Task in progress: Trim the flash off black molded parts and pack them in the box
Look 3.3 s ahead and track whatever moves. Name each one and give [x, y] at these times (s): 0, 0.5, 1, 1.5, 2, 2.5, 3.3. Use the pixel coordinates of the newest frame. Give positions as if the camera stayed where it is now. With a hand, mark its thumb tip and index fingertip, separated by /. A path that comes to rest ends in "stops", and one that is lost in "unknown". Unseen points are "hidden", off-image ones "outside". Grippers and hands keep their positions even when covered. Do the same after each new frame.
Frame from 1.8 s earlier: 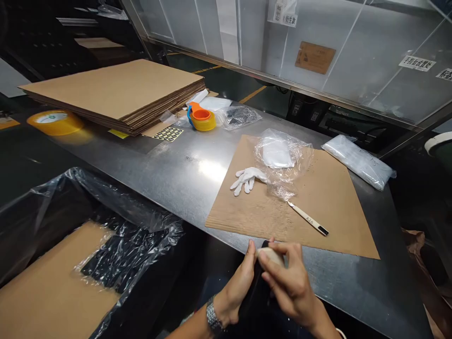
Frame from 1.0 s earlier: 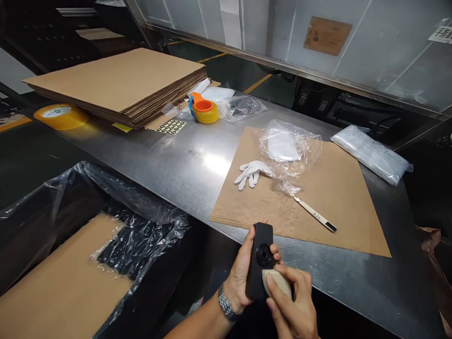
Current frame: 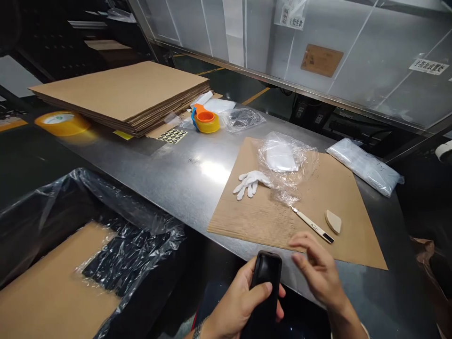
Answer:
black molded plastic part: [263, 292] [266, 303] [265, 304] [264, 301] [264, 301] [264, 300] [259, 286]
left hand: [276, 282]/[275, 273] [277, 301]/[279, 286] [277, 301]/[278, 283] [275, 298]/[278, 278] [274, 301]/[279, 278] [275, 300]/[280, 281] [258, 254]/[277, 279]
right hand: [297, 249]/[291, 241] [283, 280]/[275, 273] [283, 278]/[279, 277] [282, 273]/[279, 276] [281, 276]/[275, 273] [281, 278]/[276, 276] [299, 238]/[297, 241]

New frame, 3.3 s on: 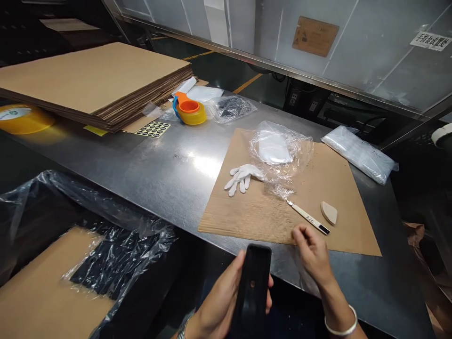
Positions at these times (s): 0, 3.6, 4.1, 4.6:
black molded plastic part: [253, 287] [207, 259] [217, 255] [227, 256]
utility knife: [308, 218] hidden [241, 301] [265, 279]
left hand: [251, 254]/[272, 278] [174, 256]/[191, 226] [193, 242]/[208, 221] [214, 232]/[234, 237]

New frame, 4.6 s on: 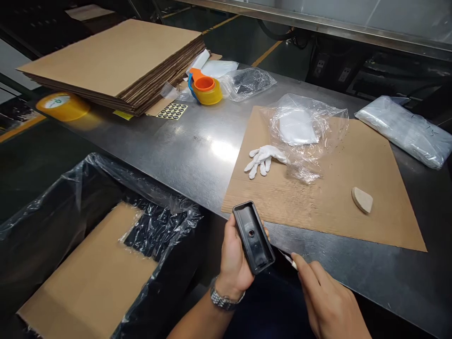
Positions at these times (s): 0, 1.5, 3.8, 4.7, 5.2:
black molded plastic part: [253, 237] [257, 240] [257, 239] [267, 242] [267, 243]
utility knife: [294, 265] [292, 280] [297, 308] [335, 204] [335, 204]
left hand: [239, 213]/[259, 220] [241, 214]/[255, 201] [240, 215]/[251, 201] [257, 213]/[280, 230] [252, 212]/[277, 220]
right hand: [305, 280]/[292, 256] [302, 290]/[294, 268] [286, 280]/[281, 311] [295, 282]/[279, 277] [291, 271]/[293, 287]

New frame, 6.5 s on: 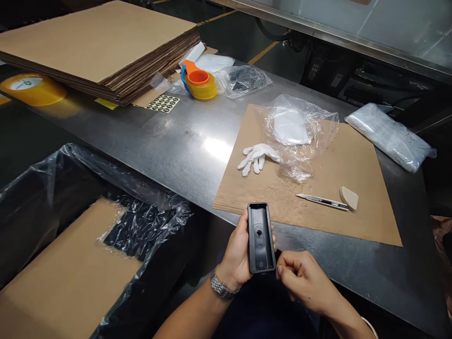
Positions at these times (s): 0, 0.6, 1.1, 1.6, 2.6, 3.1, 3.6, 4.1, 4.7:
black molded plastic part: [261, 237] [267, 248] [271, 256] [270, 260] [274, 269] [274, 269] [271, 256] [292, 245] [293, 246]
left hand: [250, 211]/[272, 228] [263, 218]/[279, 234] [269, 224]/[290, 237] [266, 224]/[286, 238] [270, 231]/[290, 260] [271, 231]/[288, 239] [264, 223]/[289, 241] [286, 255]/[294, 228] [285, 265]/[294, 236]
right hand: [280, 269]/[284, 282] [260, 277]/[265, 276] [261, 278]/[271, 288] [266, 258]/[266, 249] [288, 223]/[279, 221] [286, 236]/[279, 225] [285, 277]/[287, 228] [299, 229]/[293, 219] [300, 234]/[298, 221]

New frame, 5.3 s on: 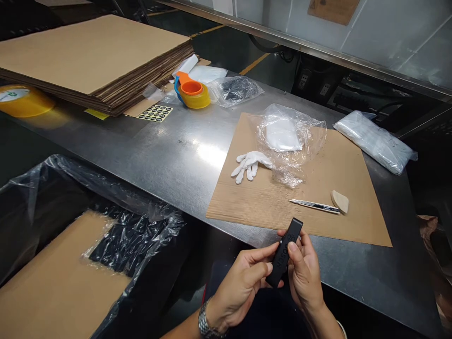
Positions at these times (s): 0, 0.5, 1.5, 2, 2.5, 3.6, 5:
black molded plastic part: [284, 252] [285, 251] [277, 214] [273, 211] [273, 211] [273, 211] [264, 229]
small clear plastic bag: hidden hidden hidden [280, 134] [285, 135] [256, 188] [239, 202]
left hand: [278, 265]/[288, 243] [276, 254]/[283, 243] unknown
right hand: [290, 242]/[291, 227] [292, 234]/[284, 229] [271, 186]/[275, 186] [279, 139]/[281, 137] [288, 141]/[286, 153] [257, 195]/[272, 201] [275, 231]/[277, 245]

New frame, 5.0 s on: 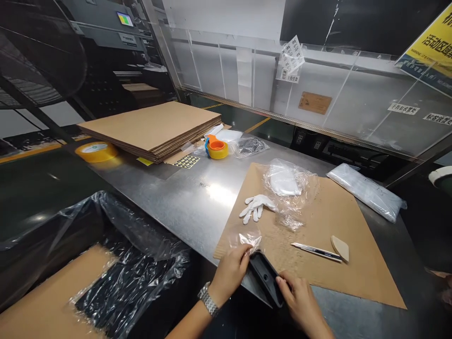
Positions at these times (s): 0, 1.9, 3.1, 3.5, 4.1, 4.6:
black molded plastic part: [267, 278] [80, 277] hidden hidden hidden hidden
small clear plastic bag: [245, 242] [51, 283] hidden hidden hidden hidden
black molded plastic part: hidden hidden outside outside [365, 258] [291, 280]
left hand: [248, 252]/[255, 249] [59, 269]/[70, 268] unknown

